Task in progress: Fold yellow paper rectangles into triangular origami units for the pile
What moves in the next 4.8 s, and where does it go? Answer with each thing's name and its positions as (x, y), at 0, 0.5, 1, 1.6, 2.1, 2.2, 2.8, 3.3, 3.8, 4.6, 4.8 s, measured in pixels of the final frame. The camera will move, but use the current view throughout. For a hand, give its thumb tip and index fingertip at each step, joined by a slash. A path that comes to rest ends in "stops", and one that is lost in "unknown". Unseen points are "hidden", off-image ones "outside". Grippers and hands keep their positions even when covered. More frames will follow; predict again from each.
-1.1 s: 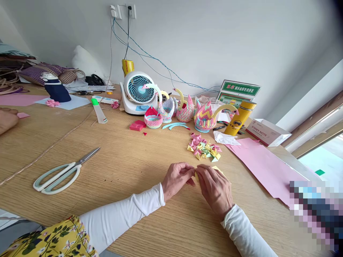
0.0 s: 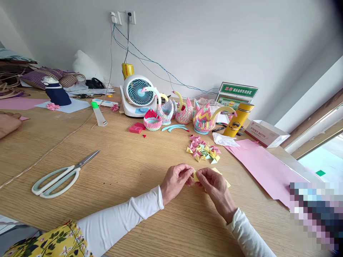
right hand: (197, 172)/(197, 178) (197, 173)/(198, 179) (197, 173)/(199, 179) (196, 173)/(197, 173) (200, 171)/(195, 175) (199, 172)/(195, 175) (196, 174)/(194, 178) (195, 174)/(194, 179) (198, 175)/(197, 178) (199, 174)/(202, 164) (200, 174)/(203, 165)

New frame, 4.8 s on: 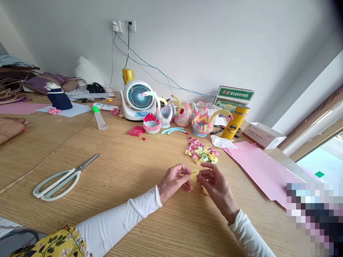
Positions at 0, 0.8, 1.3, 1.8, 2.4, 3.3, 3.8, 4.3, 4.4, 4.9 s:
yellow paper piece: (194, 175) (194, 176) (194, 178) (195, 177) (193, 177) (193, 179) (194, 178) (195, 179) (195, 179) (195, 184)
left hand: (195, 175)/(192, 174) (197, 177)/(192, 175) (194, 177)/(193, 176) (197, 177)/(196, 176) (195, 174)/(192, 172) (194, 172)/(193, 177) (196, 172)/(195, 179) (199, 179)/(196, 182) (199, 179)/(196, 182) (200, 181)/(195, 185)
right hand: (198, 176)/(201, 167) (195, 175)/(196, 175) (198, 176)/(197, 177) (198, 177)/(195, 177) (197, 175)/(194, 174) (196, 176)/(193, 175) (197, 174)/(194, 175) (196, 175)/(194, 177) (196, 175)/(195, 178) (197, 176)/(196, 181)

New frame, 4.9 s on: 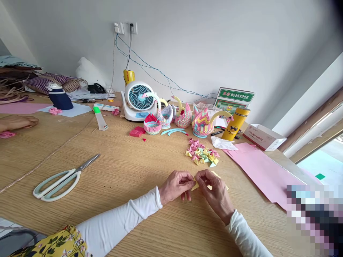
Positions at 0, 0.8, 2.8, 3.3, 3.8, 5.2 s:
yellow paper piece: (196, 185) (192, 178) hidden hidden hidden hidden
left hand: (200, 182)/(195, 187) (195, 176)/(193, 182) unknown

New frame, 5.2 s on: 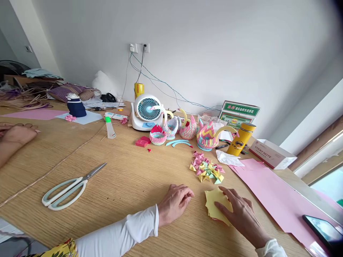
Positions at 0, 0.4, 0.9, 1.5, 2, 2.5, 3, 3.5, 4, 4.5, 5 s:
yellow paper piece: (217, 202) (217, 202) (219, 203) (219, 202) (221, 203) (222, 201) (199, 192) (199, 196) (199, 195) (197, 193) (195, 192)
left hand: (188, 198)/(193, 199) (189, 199)/(195, 199) (194, 197)/(197, 194) (196, 200)/(200, 196) (194, 200)/(200, 196) (198, 198)/(200, 193) (195, 191)/(193, 195) (192, 189)/(194, 192) (194, 193)/(194, 190) (198, 196)/(200, 195) (198, 196)/(200, 198)
right hand: (217, 202)/(218, 189) (218, 198)/(219, 188) (222, 192)/(219, 189) (224, 199)/(228, 194) (228, 200)/(228, 200) (226, 196)/(222, 189) (202, 195)/(201, 198) (206, 195)/(204, 197) (208, 200)/(201, 192) (202, 195)/(199, 194) (200, 194)/(198, 196)

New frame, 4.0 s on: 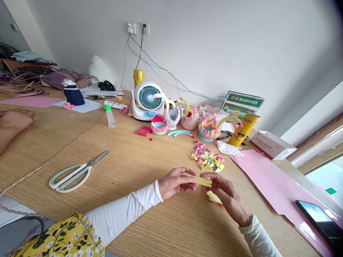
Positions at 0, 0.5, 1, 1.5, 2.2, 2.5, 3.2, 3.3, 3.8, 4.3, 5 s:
yellow paper piece: (200, 181) (199, 179) (197, 179) (197, 178) (200, 181) (200, 181) (199, 178) (199, 178) (196, 173) (191, 178) (195, 176)
left hand: (196, 179)/(195, 177) (200, 182)/(202, 181) (201, 181)/(201, 184) (200, 179)/(198, 184) (198, 183)/(196, 185) (199, 183)/(196, 188) (199, 180)/(196, 184) (199, 179)/(196, 183) (198, 175)/(195, 178) (199, 177)/(196, 179) (197, 177)/(194, 181)
right hand: (209, 185)/(203, 178) (204, 181)/(201, 180) (203, 180)/(200, 182) (202, 180)/(203, 173) (204, 179)/(205, 170) (205, 177)/(206, 170) (201, 176)/(203, 186) (201, 175)/(203, 186) (198, 175)/(198, 183) (192, 180)/(193, 189) (196, 179)/(197, 188)

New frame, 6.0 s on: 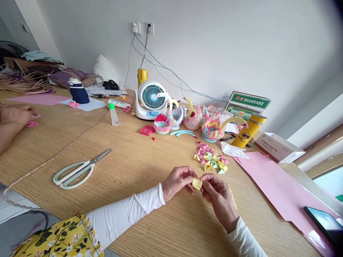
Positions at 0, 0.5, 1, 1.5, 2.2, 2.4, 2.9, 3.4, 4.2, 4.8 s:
yellow paper piece: (197, 183) (195, 181) (200, 174) (196, 177) (196, 177) (197, 176) (198, 177) (199, 179) (198, 177) (199, 180)
left hand: (199, 178)/(198, 179) (196, 174)/(199, 177) (198, 174)/(200, 174) (201, 182)/(201, 178) (201, 179)/(202, 179) (201, 179)/(202, 178) (201, 178)/(203, 180) (201, 176)/(201, 179) (197, 168)/(199, 175) (199, 175)/(203, 177)
right hand: (203, 180)/(200, 182) (202, 181)/(198, 179) (203, 180)/(201, 180) (202, 181)/(200, 182) (201, 183)/(201, 183) (201, 183)/(201, 182) (202, 182)/(202, 184) (203, 179)/(201, 182) (204, 174)/(198, 172) (205, 177)/(201, 171)

